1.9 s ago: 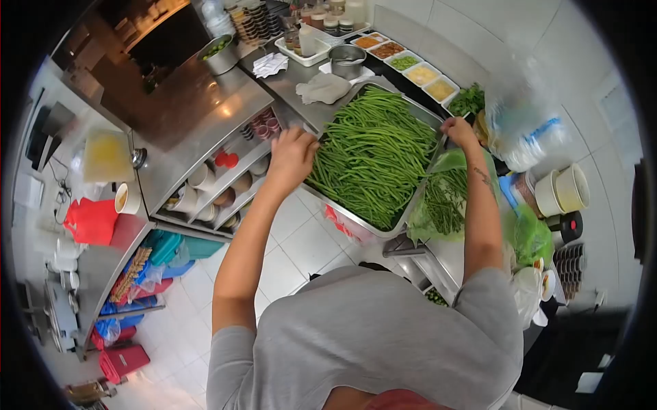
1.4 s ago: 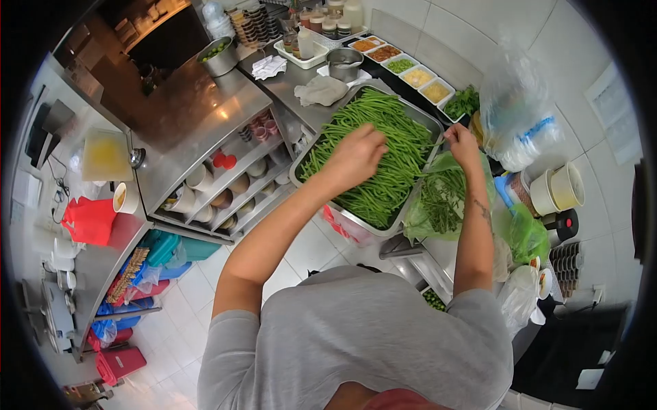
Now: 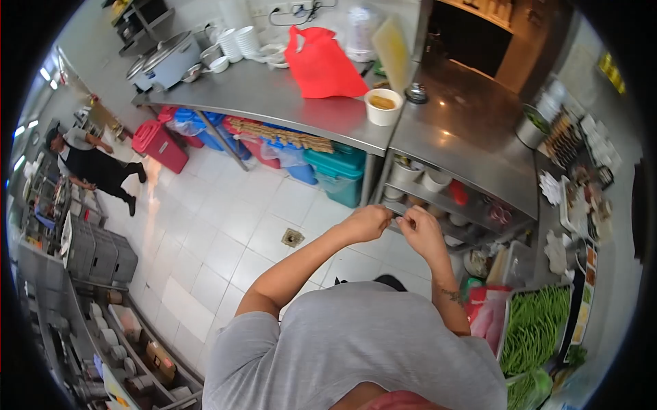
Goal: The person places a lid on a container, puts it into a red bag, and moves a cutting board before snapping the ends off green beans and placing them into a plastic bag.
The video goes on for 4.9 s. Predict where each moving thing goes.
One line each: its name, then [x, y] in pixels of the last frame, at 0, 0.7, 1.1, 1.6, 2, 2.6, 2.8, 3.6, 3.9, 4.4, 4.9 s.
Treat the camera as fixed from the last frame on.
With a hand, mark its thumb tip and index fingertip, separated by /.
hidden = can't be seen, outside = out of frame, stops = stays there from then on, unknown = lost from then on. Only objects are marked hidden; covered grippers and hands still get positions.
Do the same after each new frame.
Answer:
clear plastic lid: hidden hidden hidden hidden hidden [264, 33] [286, 36] [315, 81] [334, 80] [393, 110] [385, 102]
clear plastic lid: hidden hidden hidden hidden hidden [265, 34] [287, 36] [311, 71] [272, 39] [278, 28] hidden
left hand: [387, 223]/[386, 221] [272, 77]/[276, 78] [272, 37]/[274, 36] [281, 40]/[279, 41] [283, 36]/[281, 36] [251, 36]/[255, 37] [274, 31]/[279, 31] [313, 60]/[317, 53] [260, 37]/[258, 39] [274, 15]/[272, 16] [370, 84]/[372, 80]
right hand: [399, 220]/[407, 224] [301, 124]/[303, 124] [327, 108]/[326, 111] [320, 110]/[322, 112] [319, 112]/[321, 114] [336, 111]/[334, 115] [337, 95]/[334, 98] [335, 64]/[331, 68] [344, 69]/[340, 73] [398, 106]/[394, 111] [397, 95]/[404, 101]

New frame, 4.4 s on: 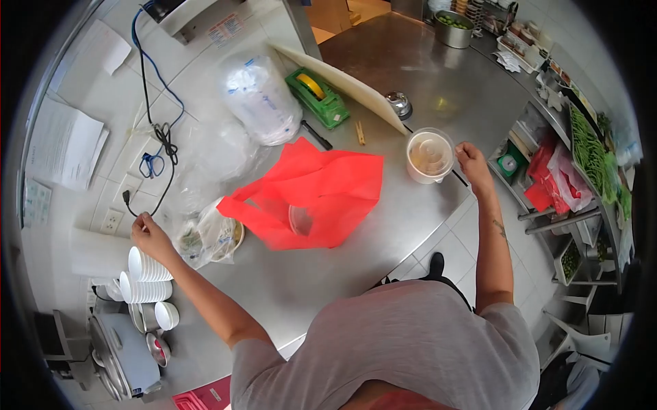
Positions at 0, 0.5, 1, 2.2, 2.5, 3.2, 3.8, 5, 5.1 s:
white paper food container: [429, 158] [427, 157] [425, 154] [438, 120] stops
clear plastic lid: [430, 152] [425, 154] [424, 153] [439, 117] stops
left hand: [144, 211]/[141, 216] [412, 156]/[399, 148] [417, 157]/[408, 136] [317, 101]/[315, 108] [338, 115]/[338, 120] [407, 181]/[406, 182] [425, 202]/[425, 209] [430, 144]/[415, 149] [447, 137]/[429, 139]
right hand: [457, 149]/[456, 156] [438, 137]/[439, 133] [430, 130]/[425, 134] [346, 114]/[338, 123] [339, 105]/[332, 111] [332, 99]/[326, 108] [340, 141]/[333, 143] [442, 103]/[435, 99] [442, 99]/[434, 97]

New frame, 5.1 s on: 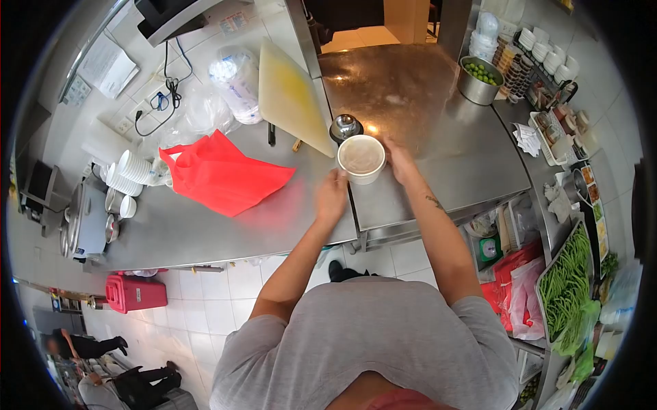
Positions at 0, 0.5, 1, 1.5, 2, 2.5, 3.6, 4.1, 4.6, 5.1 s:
white paper food container: [361, 159] [396, 157] [401, 121] [402, 119] [402, 119] [402, 119] hidden hidden hidden hidden
clear plastic lid: [361, 155] [396, 155] [400, 116] [402, 116] [402, 116] [402, 116] hidden hidden hidden hidden
red tote bag: [224, 174] [224, 174] [224, 174] [243, 184] [305, 190] [408, 166] [427, 180] [421, 179] [443, 96] [449, 82]
left hand: [350, 173]/[339, 169] [385, 147]/[377, 146] [362, 139]/[349, 118] [238, 173]/[231, 166] [305, 178]/[295, 178] [406, 100]/[397, 95] [432, 175]/[432, 170] [437, 204]/[425, 175] [428, 102]/[427, 90] [424, 84]/[423, 72]
right hand: [381, 138]/[383, 134] [412, 147]/[411, 147] [417, 111]/[415, 118] [373, 156]/[368, 155] [350, 176]/[336, 165] [455, 143]/[448, 123] [476, 124]/[473, 125] [509, 133]/[508, 134] [589, 104]/[588, 103] unknown

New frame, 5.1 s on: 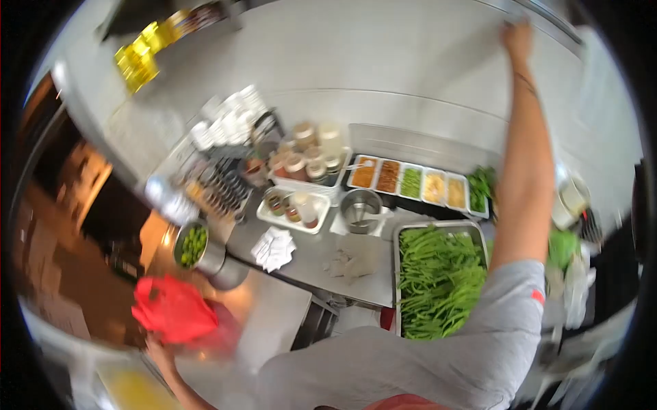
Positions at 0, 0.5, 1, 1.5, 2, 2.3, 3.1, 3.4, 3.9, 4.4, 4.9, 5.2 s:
red tote bag: [174, 310] [166, 314] [166, 320] [167, 310] [147, 308] [134, 297] stops
yellowish cutting board: [133, 389] [133, 389] [133, 389] [133, 389] [139, 401] [143, 394] stops
white paper order slip: hidden hidden [122, 298] [148, 328] hidden hidden hidden hidden hidden hidden hidden hidden
black marker pen: hidden hidden hidden hidden hidden hidden outside outside [120, 389] hidden hidden hidden
left hand: [165, 340]/[157, 331] [125, 334]/[125, 331] [124, 306]/[124, 299] [149, 332]/[143, 327] outside outside outside outside [124, 394]/[119, 391] [126, 371]/[124, 370] outside/[165, 408] outside
right hand: [503, 25]/[510, 18] [429, 27]/[441, 25] [143, 312]/[137, 306] [185, 335]/[173, 318] [163, 350]/[155, 336] [210, 382]/[195, 370] [347, 399]/[350, 393] [379, 401]/[383, 397] outside outside outside outside

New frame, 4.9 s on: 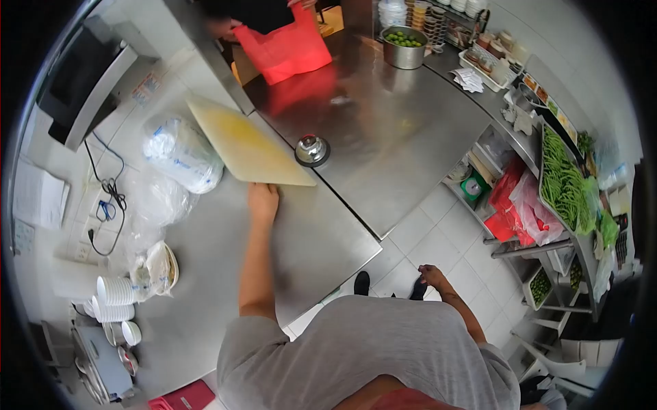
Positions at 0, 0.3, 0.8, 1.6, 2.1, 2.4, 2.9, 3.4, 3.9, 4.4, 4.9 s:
left hand: [271, 183]/[263, 172] [336, 218]/[334, 202] [380, 119]/[371, 122] [582, 189]/[582, 188] [584, 206]/[584, 204] [584, 206]/[584, 203] [592, 201]/[594, 199] [598, 192]/[596, 193] [596, 193]/[595, 193] [600, 200]/[599, 198] [597, 205]/[595, 208]
right hand: [420, 266]/[419, 272] [434, 268]/[434, 273] [480, 283]/[482, 286] [589, 217]/[586, 217] [588, 226]/[589, 219] [592, 221]/[594, 211] [593, 213]/[594, 205] [599, 198]/[597, 198] [597, 204]/[594, 205] [598, 209]/[595, 209] [604, 194]/[602, 193]

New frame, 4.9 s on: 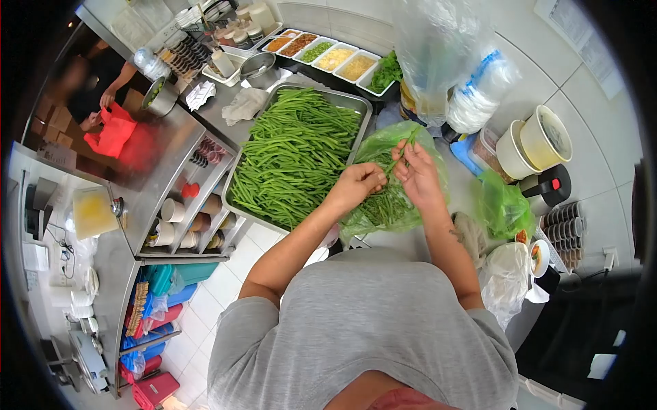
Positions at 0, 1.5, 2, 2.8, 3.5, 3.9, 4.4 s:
green plastic bag with bean trimmings: [392, 179] [392, 179] [383, 168] [393, 173] stops
green bean: hidden hidden hidden hidden [398, 174] [365, 105] hidden
left hand: [384, 176]/[384, 182] [369, 194]/[376, 186] [377, 154]/[384, 142] [372, 152]/[375, 147] [367, 131]/[372, 133] [369, 191]/[375, 182] [383, 170]/[391, 160]
right hand: [409, 145]/[402, 145] [352, 132]/[348, 130] [397, 158]/[392, 136] [415, 167]/[410, 169] [402, 156]/[395, 159] [360, 95]/[354, 100] [406, 203]/[403, 201]

